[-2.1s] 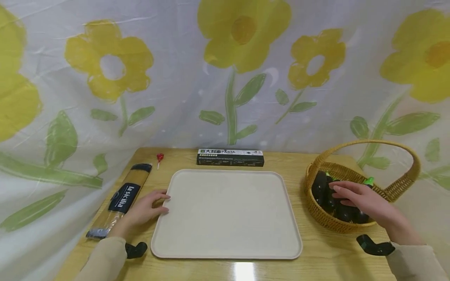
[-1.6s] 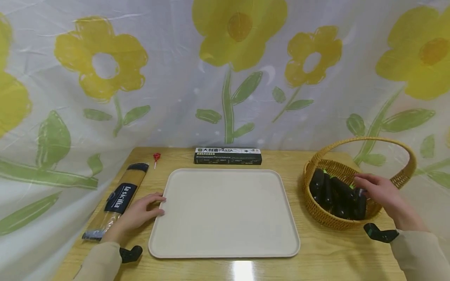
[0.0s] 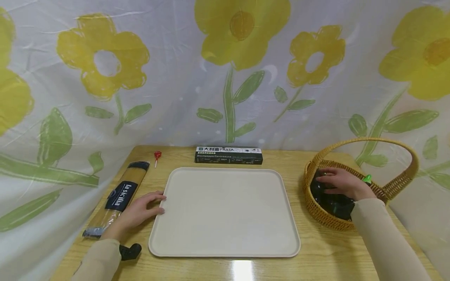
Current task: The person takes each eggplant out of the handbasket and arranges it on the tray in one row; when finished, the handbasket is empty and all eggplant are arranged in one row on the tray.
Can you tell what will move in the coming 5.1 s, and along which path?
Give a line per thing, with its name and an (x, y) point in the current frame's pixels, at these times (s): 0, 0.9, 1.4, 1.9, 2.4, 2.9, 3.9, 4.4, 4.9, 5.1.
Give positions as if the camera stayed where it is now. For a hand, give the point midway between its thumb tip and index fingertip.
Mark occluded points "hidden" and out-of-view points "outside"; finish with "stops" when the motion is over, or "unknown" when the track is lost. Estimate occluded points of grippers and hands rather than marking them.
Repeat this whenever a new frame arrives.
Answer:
dark purple eggplant: (317, 183) (319, 187) (332, 190) (333, 204) (301, 208) (256, 205) (207, 200) (198, 200) (193, 201) (192, 201)
right hand: (310, 173) (309, 176) (322, 180) (321, 195) (290, 199) (246, 197) (197, 194) (188, 194) (186, 196) (185, 196)

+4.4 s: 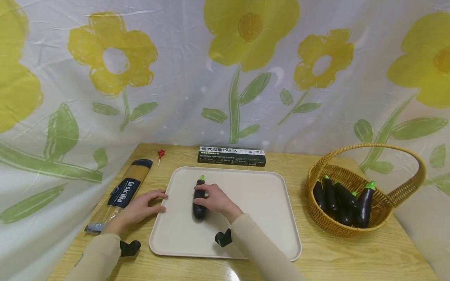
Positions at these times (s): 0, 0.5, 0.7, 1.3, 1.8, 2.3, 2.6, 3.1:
right hand: (190, 194) (188, 195) (187, 195) (185, 196) (185, 196) (185, 196) (185, 196) (202, 194)

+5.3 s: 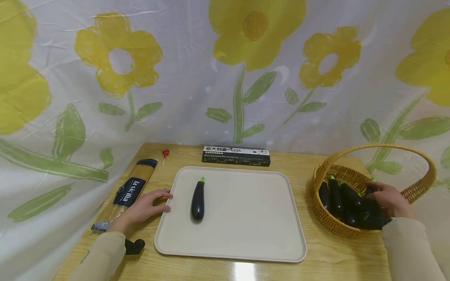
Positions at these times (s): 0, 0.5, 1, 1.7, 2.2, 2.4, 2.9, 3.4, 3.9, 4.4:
dark purple eggplant: (371, 203) (369, 199) (366, 195) (363, 192) (353, 209) (347, 216) (310, 216) (267, 209) (234, 200) (218, 201)
right hand: (359, 188) (353, 185) (353, 180) (354, 176) (341, 194) (336, 201) (298, 201) (256, 198) (224, 192) (209, 193)

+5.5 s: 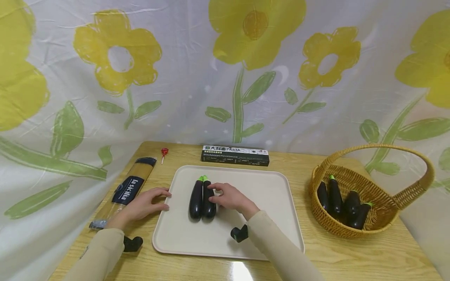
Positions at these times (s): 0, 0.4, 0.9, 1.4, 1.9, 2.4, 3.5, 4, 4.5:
right hand: (203, 193) (202, 193) (199, 192) (201, 191) (203, 191) (237, 189) (352, 176) (358, 177) (352, 181)

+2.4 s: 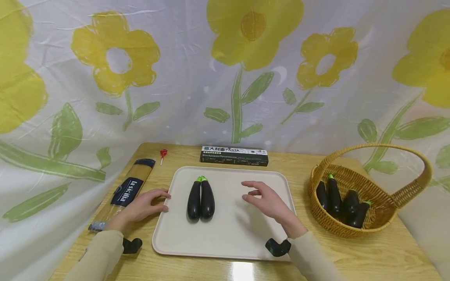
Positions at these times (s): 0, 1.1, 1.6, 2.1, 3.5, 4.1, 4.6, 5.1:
right hand: (236, 190) (351, 175) (357, 176) (351, 180) (340, 189) (337, 191) (338, 186) (337, 186)

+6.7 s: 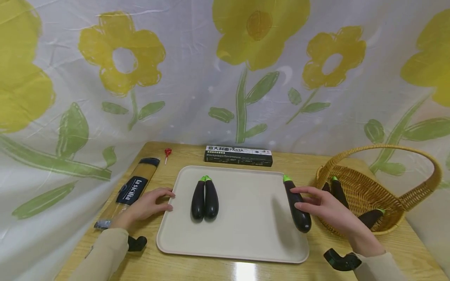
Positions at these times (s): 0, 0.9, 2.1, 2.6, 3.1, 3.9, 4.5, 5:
dark purple eggplant: (297, 206) (244, 202) (224, 201) stops
right hand: (287, 197) (235, 196) (217, 195) (215, 195) (214, 194) (251, 198) (322, 185) (344, 177)

